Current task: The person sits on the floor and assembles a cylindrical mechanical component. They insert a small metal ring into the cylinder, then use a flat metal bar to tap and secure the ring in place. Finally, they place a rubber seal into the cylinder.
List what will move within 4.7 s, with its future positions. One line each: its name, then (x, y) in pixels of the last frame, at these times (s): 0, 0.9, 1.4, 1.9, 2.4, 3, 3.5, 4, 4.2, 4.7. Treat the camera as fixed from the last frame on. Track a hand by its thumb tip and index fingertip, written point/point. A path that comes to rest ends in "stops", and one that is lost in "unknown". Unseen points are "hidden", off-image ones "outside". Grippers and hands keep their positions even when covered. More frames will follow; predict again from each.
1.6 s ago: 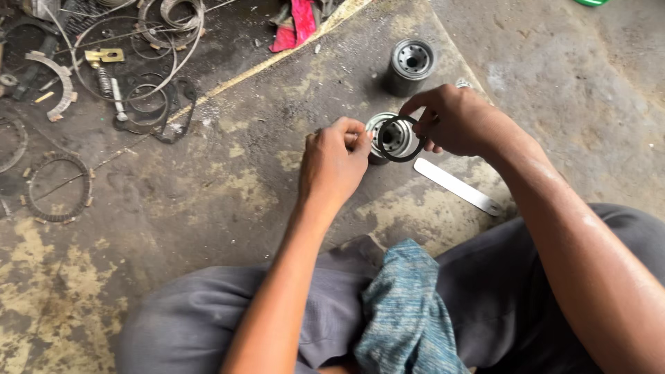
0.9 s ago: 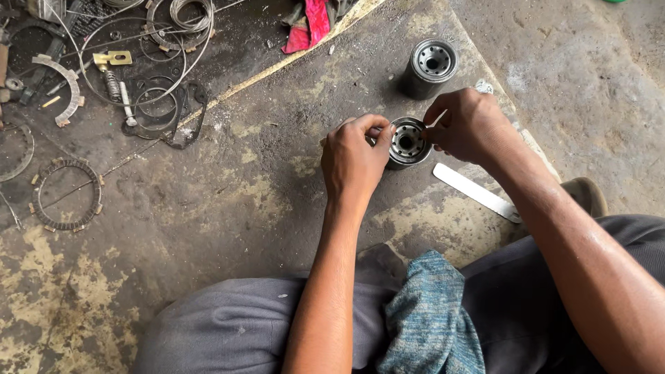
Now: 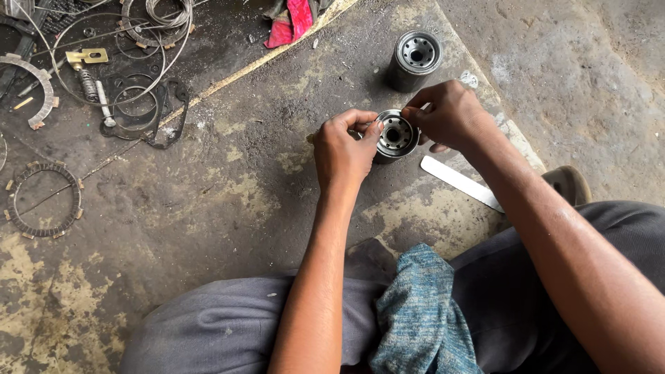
left hand: (379, 125)/(374, 119) (381, 120)/(376, 119) (382, 121)/(382, 116) (379, 111)/(374, 110) (378, 119)/(377, 111) (383, 115)/(380, 108) (376, 122)/(377, 115) (381, 116)/(378, 115) (382, 110)/(379, 108) (385, 111)/(381, 115)
right hand: (408, 112)/(411, 113) (396, 109)/(403, 118) (400, 118)/(405, 114) (398, 109)/(410, 113) (402, 111)/(409, 114) (401, 115)/(418, 128) (408, 107)/(417, 108) (400, 111)/(415, 119) (392, 114)/(416, 117) (395, 109)/(408, 114)

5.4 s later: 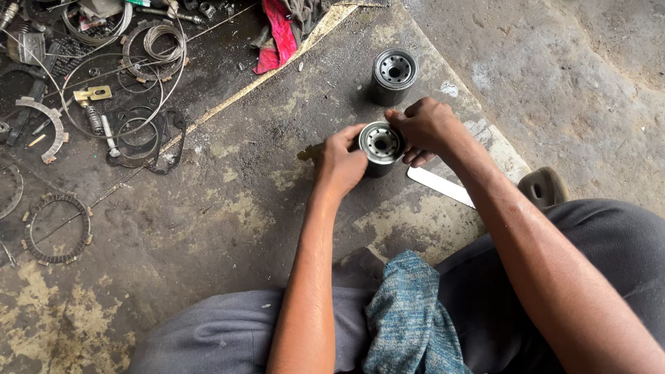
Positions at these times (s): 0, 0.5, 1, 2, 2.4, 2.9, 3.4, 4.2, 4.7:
black oil filter with perforated metal top: (380, 146) (372, 138) (364, 133) (360, 135) (372, 141) (374, 149) (377, 149) (376, 145) (374, 136)
black sealing ring: (381, 142) (373, 135) (359, 126) (358, 134) hidden hidden hidden hidden hidden
left hand: (361, 156)/(365, 128) (400, 154)/(359, 115) (385, 135)/(360, 119) (383, 153)/(354, 98) (375, 152)/(367, 113) (361, 137)/(368, 120) (359, 137)/(368, 117) (360, 128)/(374, 108) (358, 124)/(359, 105)
right hand: (389, 112)/(402, 141) (386, 104)/(392, 121) (375, 102)/(381, 115) (367, 110)/(384, 117) (374, 132)/(385, 124) (370, 129)/(382, 128) (372, 129)/(386, 131) (373, 120)/(388, 127) (388, 105)/(389, 117)

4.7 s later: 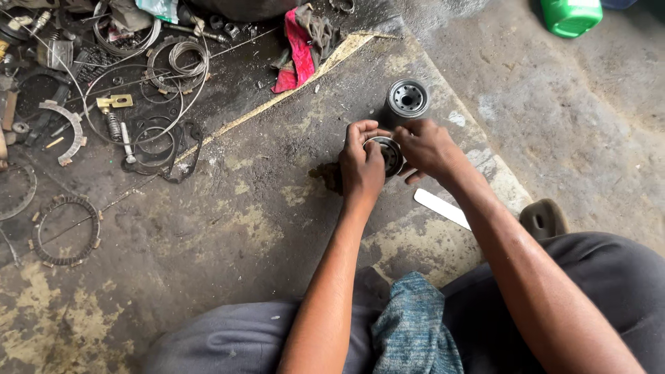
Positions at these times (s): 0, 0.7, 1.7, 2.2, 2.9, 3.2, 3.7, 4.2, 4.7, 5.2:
black oil filter with perforated metal top: (387, 157) (386, 162) (381, 164) (386, 153) (383, 148) (378, 149) (380, 145) stops
flat metal bar: (442, 208) (427, 203) (461, 146) (423, 193) (444, 137) (438, 134) (449, 120) (433, 154) (427, 173) (414, 164)
left hand: (371, 144)/(373, 126) (344, 130)/(345, 122) (394, 185)/(366, 144) (402, 179)/(370, 136) (401, 174)/(369, 134) (398, 172)/(361, 134) (401, 168)/(360, 130) (406, 165)/(359, 131) (400, 161)/(357, 133) (397, 161)/(365, 133)
right hand: (400, 128)/(399, 139) (433, 198)/(430, 189) (432, 197)/(430, 183) (425, 192)/(426, 194) (433, 191)/(433, 190) (416, 203)/(413, 196) (433, 194)/(423, 191) (429, 185)/(431, 190) (429, 193)/(430, 195) (424, 187)/(432, 193)

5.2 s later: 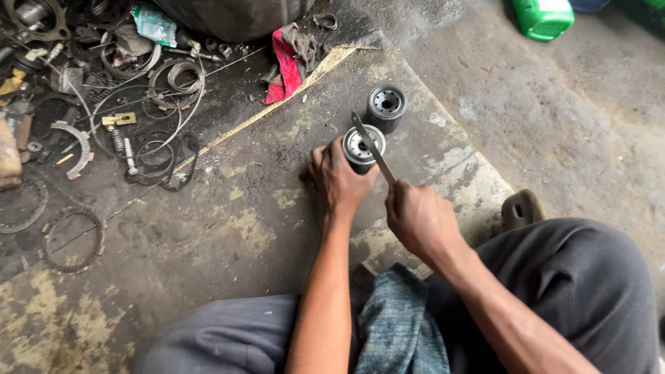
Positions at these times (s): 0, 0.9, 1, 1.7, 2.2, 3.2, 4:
flat metal bar: (373, 151) (387, 126) (424, 85) (375, 152) (388, 152) (397, 106) (387, 122)
right hand: (395, 179)/(405, 185) (405, 176)/(410, 183) (410, 176)/(411, 179) (399, 179)/(406, 182) (386, 188)/(395, 197) (400, 178)/(403, 186) (402, 179)/(405, 192)

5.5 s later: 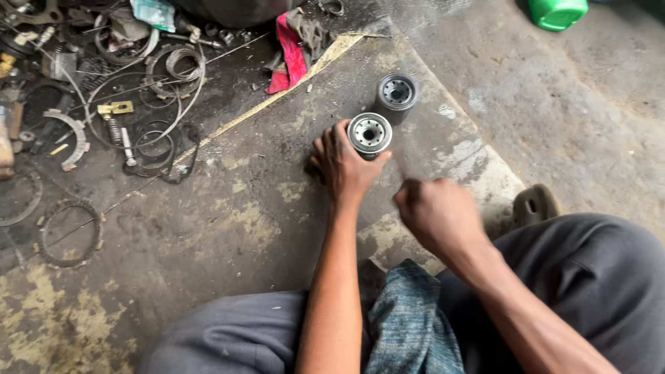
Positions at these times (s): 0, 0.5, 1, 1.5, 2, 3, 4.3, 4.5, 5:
flat metal bar: (400, 161) (411, 91) (409, 95) (400, 155) (417, 139) (428, 74) (398, 137) (394, 145) (413, 121)
left hand: (386, 155)/(349, 123) (381, 161)/(350, 123) (384, 154)/(348, 116) (385, 152)/(345, 114) (385, 150)/(351, 107) (392, 150)/(346, 101) (387, 155)/(346, 104) (390, 157)/(346, 109) (391, 151)/(347, 101)
right hand: (402, 180)/(412, 191) (400, 180)/(404, 189) (416, 169)/(418, 186) (405, 182)/(417, 198) (397, 181)/(417, 197) (431, 137)/(435, 126) (422, 170)/(421, 142) (415, 172)/(415, 148) (413, 164)/(413, 150)

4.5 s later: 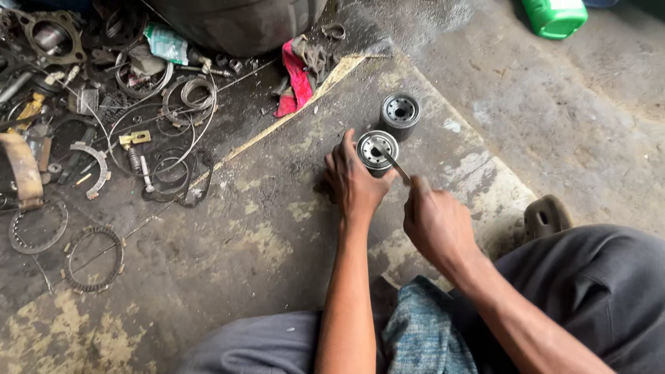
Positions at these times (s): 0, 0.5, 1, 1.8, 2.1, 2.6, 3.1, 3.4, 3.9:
flat metal bar: (395, 165) (411, 141) (431, 113) (461, 102) (470, 102) (446, 97) (433, 106) (426, 111) (395, 152)
left hand: (394, 174)/(348, 130) (394, 169)/(348, 123) (393, 169)/(346, 123) (393, 173)/(338, 125) stops
right hand: (417, 191)/(416, 167) (415, 183)/(414, 170) (422, 184)/(418, 161) (424, 199)/(425, 193) (419, 189)/(422, 199) (432, 187)/(427, 190) (433, 192)/(434, 194) (429, 178)/(431, 190) (412, 195)/(415, 201)

